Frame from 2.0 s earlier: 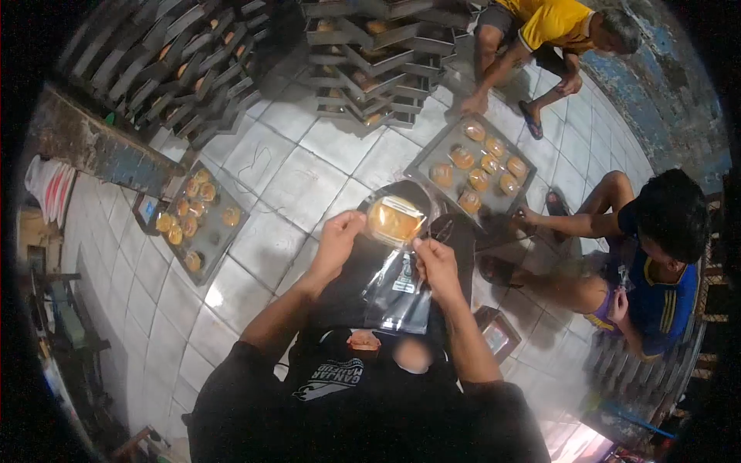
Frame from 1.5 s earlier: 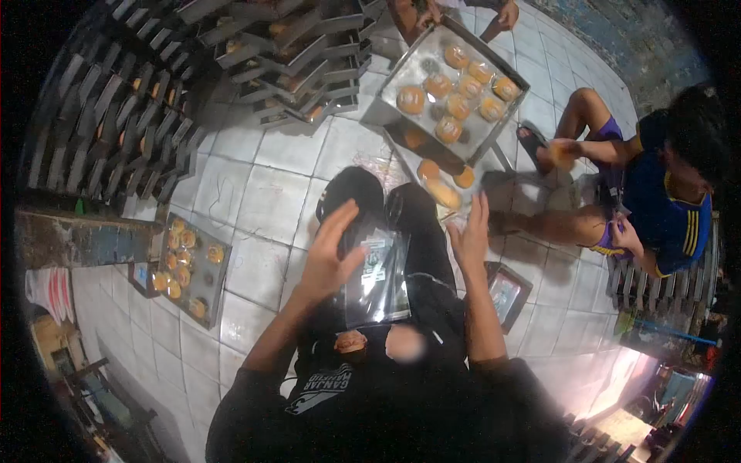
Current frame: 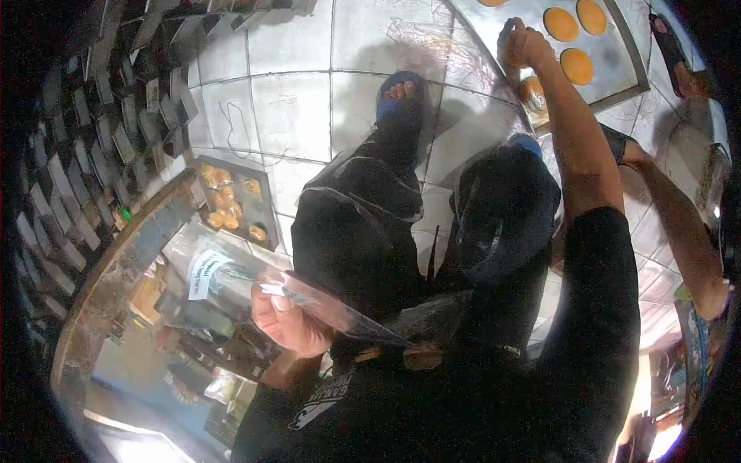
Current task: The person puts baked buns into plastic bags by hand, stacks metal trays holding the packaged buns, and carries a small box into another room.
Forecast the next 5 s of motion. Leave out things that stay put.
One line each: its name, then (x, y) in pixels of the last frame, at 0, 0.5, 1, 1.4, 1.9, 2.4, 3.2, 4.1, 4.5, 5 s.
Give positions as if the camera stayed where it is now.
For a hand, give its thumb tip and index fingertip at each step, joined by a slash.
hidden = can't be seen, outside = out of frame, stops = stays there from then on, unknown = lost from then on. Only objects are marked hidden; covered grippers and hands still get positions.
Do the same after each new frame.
round baked bun: (511, 46) (577, 92) (399, 353) (331, 295) (321, 214) (272, 155) (297, 130) (411, 173) (398, 126) (526, 96)
clear plastic bag: (249, 281) (343, 148) (411, 68) (365, 64) (392, 69) (329, 73) (337, 79) (421, 124) (409, 101) (527, 86)
left hand: (263, 293)/(262, 279) (269, 319)/(302, 305) (274, 355)/(299, 342) (266, 394)/(294, 402) (249, 394)/(268, 375) (192, 324)/(198, 305) (202, 320)/(208, 304) (267, 384)/(287, 374) (256, 382)/(274, 370) (328, 392)/(308, 380)
right hand: (510, 38)/(516, 27) (604, 152)/(610, 108) (387, 439)/(370, 461) (336, 426)/(306, 444) (316, 427)/(288, 434) (322, 462)/(329, 462) (320, 445)/(325, 447) (329, 439)/(332, 431) (371, 410)/(389, 397) (447, 395)/(514, 376)

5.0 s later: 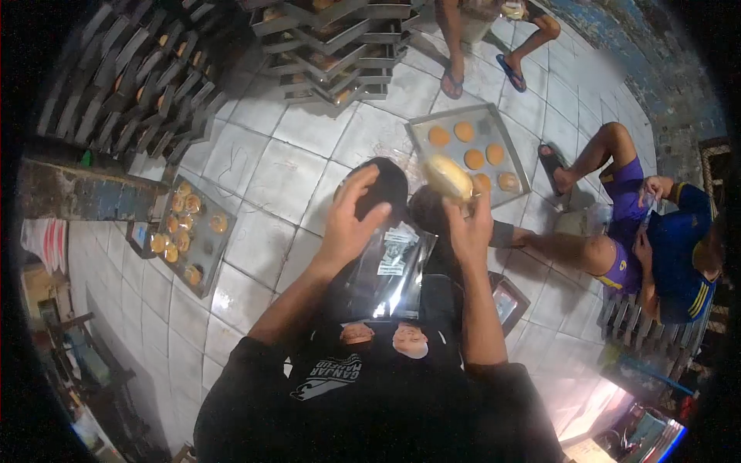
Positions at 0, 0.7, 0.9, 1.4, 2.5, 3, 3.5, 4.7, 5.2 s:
round baked bun: (439, 135) (439, 135) (439, 135) (439, 135) (464, 161) (413, 195) (374, 152) (373, 196) (394, 194)
clear plastic bag: hidden (396, 252) (372, 222) (289, 249) (357, 175) (406, 149) (383, 143) (378, 192) (393, 174)
left hand: (382, 206)/(381, 183) (396, 287)/(406, 268) (374, 234)/(375, 240) (362, 174)/(359, 180) (357, 161)/(365, 169) (378, 182)/(406, 184) (352, 175)/(373, 160) (320, 184)/(340, 170) (339, 167)/(351, 179)
right hand: (448, 200)/(471, 181) (442, 306)/(448, 287) (487, 223)/(481, 224) (448, 163)/(447, 168) (472, 163)/(477, 149) (416, 244)/(415, 222) (385, 215)/(376, 185) (372, 235)/(376, 217) (406, 165)/(413, 179)

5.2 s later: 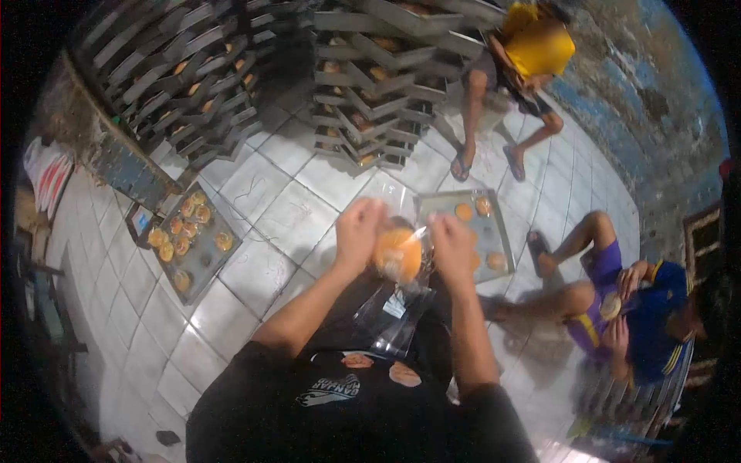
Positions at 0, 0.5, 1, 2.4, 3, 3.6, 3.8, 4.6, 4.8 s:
round baked bun: (398, 253) (397, 270) (447, 213) stops
round baked bun: (472, 260) (472, 260) (472, 260) (468, 267) (472, 247) (420, 255) (378, 242) (385, 218) (377, 238)
clear plastic bag: (398, 237) (397, 271) (447, 213) stops
clear plastic bag: hidden hidden hidden (335, 225) (357, 235) (413, 216) (378, 205) (386, 224) (379, 241)
left hand: (384, 210)/(389, 222) (379, 244)/(384, 249) (392, 286)/(399, 271) (391, 222)/(381, 223) (394, 217)/(397, 225) (410, 229)/(426, 239) (372, 221)/(392, 224) (357, 204)/(393, 204) (348, 219)/(383, 222)
right hand: (434, 219)/(435, 231) (413, 276)/(416, 263) (447, 266)/(457, 260) (465, 262)/(472, 258) (487, 242)/(490, 235) (428, 282)/(427, 270) (377, 289)/(378, 264) (382, 354)/(393, 346) (411, 266)/(423, 250)

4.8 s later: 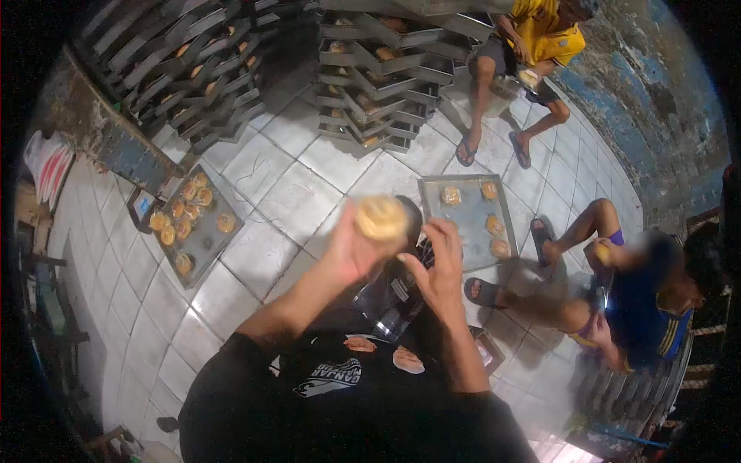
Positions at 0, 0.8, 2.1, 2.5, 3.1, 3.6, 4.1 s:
round baked bun: (381, 219) (396, 228) (473, 252) stops
clear plastic bag: (382, 222) (395, 228) (473, 252) stops
stack of clear plastic bags: (391, 301) (391, 301) (391, 301) (424, 276) (480, 364) stops
small open box: (487, 351) (487, 351) (487, 351) (487, 351) (487, 351) (479, 364) (480, 362)
left hand: (351, 196)/(388, 199) (367, 219)/(368, 224) (430, 249)/(431, 238) (453, 251)/(447, 253) (407, 247)/(405, 222) (374, 223)/(367, 206) (345, 215)/(357, 222)
right hand: (416, 245)/(429, 227) (429, 235)/(431, 248) (427, 314)/(431, 314) (480, 290)/(488, 275) (472, 363)/(474, 362) (455, 377)/(461, 379) (461, 335)/(476, 326)

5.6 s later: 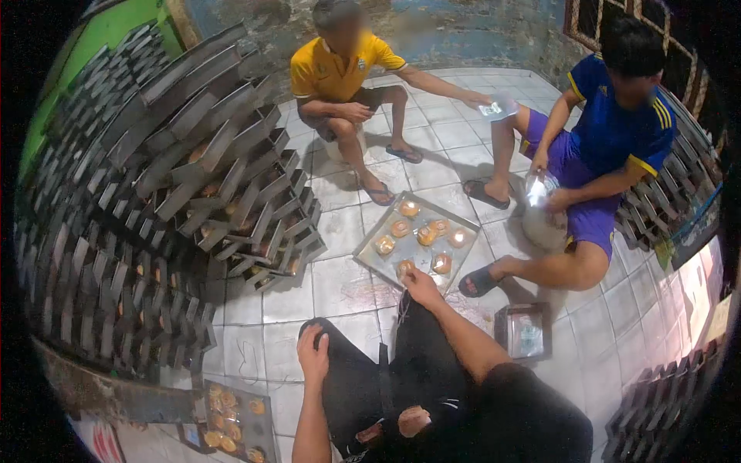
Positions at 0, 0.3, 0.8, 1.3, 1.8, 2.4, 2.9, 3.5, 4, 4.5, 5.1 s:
bun in plastic bag: (429, 286) (429, 286) (429, 286) (429, 286) (429, 286) (418, 275) hidden hidden hidden hidden hidden
round baked bun: (405, 269) (405, 269) (405, 269) (407, 269) (405, 269) (392, 259) hidden hidden hidden hidden hidden
round baked bun: (384, 244) (384, 244) (384, 244) (384, 243) (373, 254) (350, 243) hidden hidden hidden hidden hidden
round baked bun: (441, 263) (441, 263) (441, 263) (441, 263) (441, 264) (425, 248) hidden hidden hidden hidden hidden
clear plastic bag: (405, 269) (405, 269) (405, 269) (407, 269) (405, 269) (392, 259) hidden hidden hidden hidden hidden
clear plastic bag: (384, 244) (384, 244) (384, 244) (384, 243) (373, 254) (350, 243) hidden hidden hidden hidden hidden
clear plastic bag: (441, 263) (441, 263) (441, 263) (441, 263) (441, 264) (425, 248) hidden hidden hidden hidden hidden
metal baking tray: (417, 243) (417, 243) (417, 243) (418, 244) (422, 245) (405, 229) (378, 107) hidden hidden hidden hidden
small open box: (524, 332) (524, 332) (524, 332) (524, 332) (524, 332) (524, 332) (524, 332) (524, 332) (524, 332) (526, 333) (514, 344)
right hand: (404, 277)/(408, 274) (402, 286)/(407, 278) (401, 287)/(406, 284) (404, 290)/(408, 283) (406, 289)/(411, 285) (407, 289)/(410, 284) (406, 289)/(410, 283) (412, 282)/(413, 276) (514, 371)/(532, 364) (517, 353)/(514, 356) (516, 366)/(514, 370)

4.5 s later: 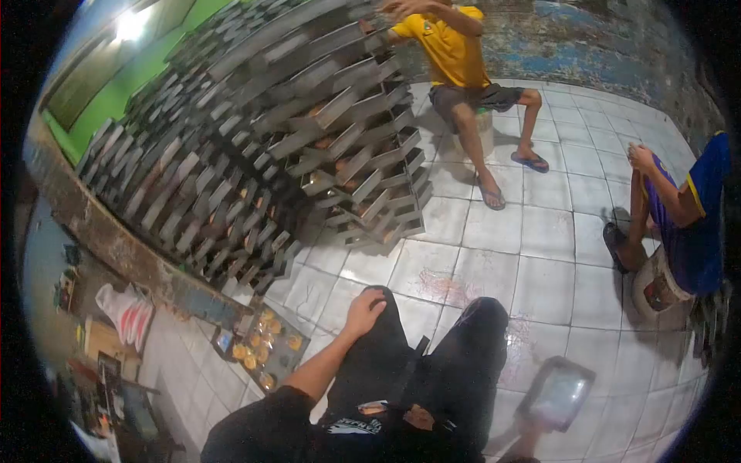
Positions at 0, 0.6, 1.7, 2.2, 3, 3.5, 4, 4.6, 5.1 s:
small open box: (558, 394) (539, 397) (519, 310) (454, 322) (284, 371) (187, 445) outside outside hidden
bucket with red lid: hidden hidden (381, 361) (335, 426) outside stops
left hand: (385, 303)/(383, 296) (377, 301)/(376, 292) (375, 323)/(380, 315) (285, 419)/(293, 417) (245, 442)/(259, 439) outside outside outside (157, 383)/(161, 382)
right hand: (541, 410)/(537, 410) (531, 421)/(527, 424) (541, 373)/(539, 374) (529, 385)/(533, 369) (350, 381)/(357, 380) (233, 438)/(241, 427) outside (225, 416)/(235, 411) (266, 301)/(274, 306)

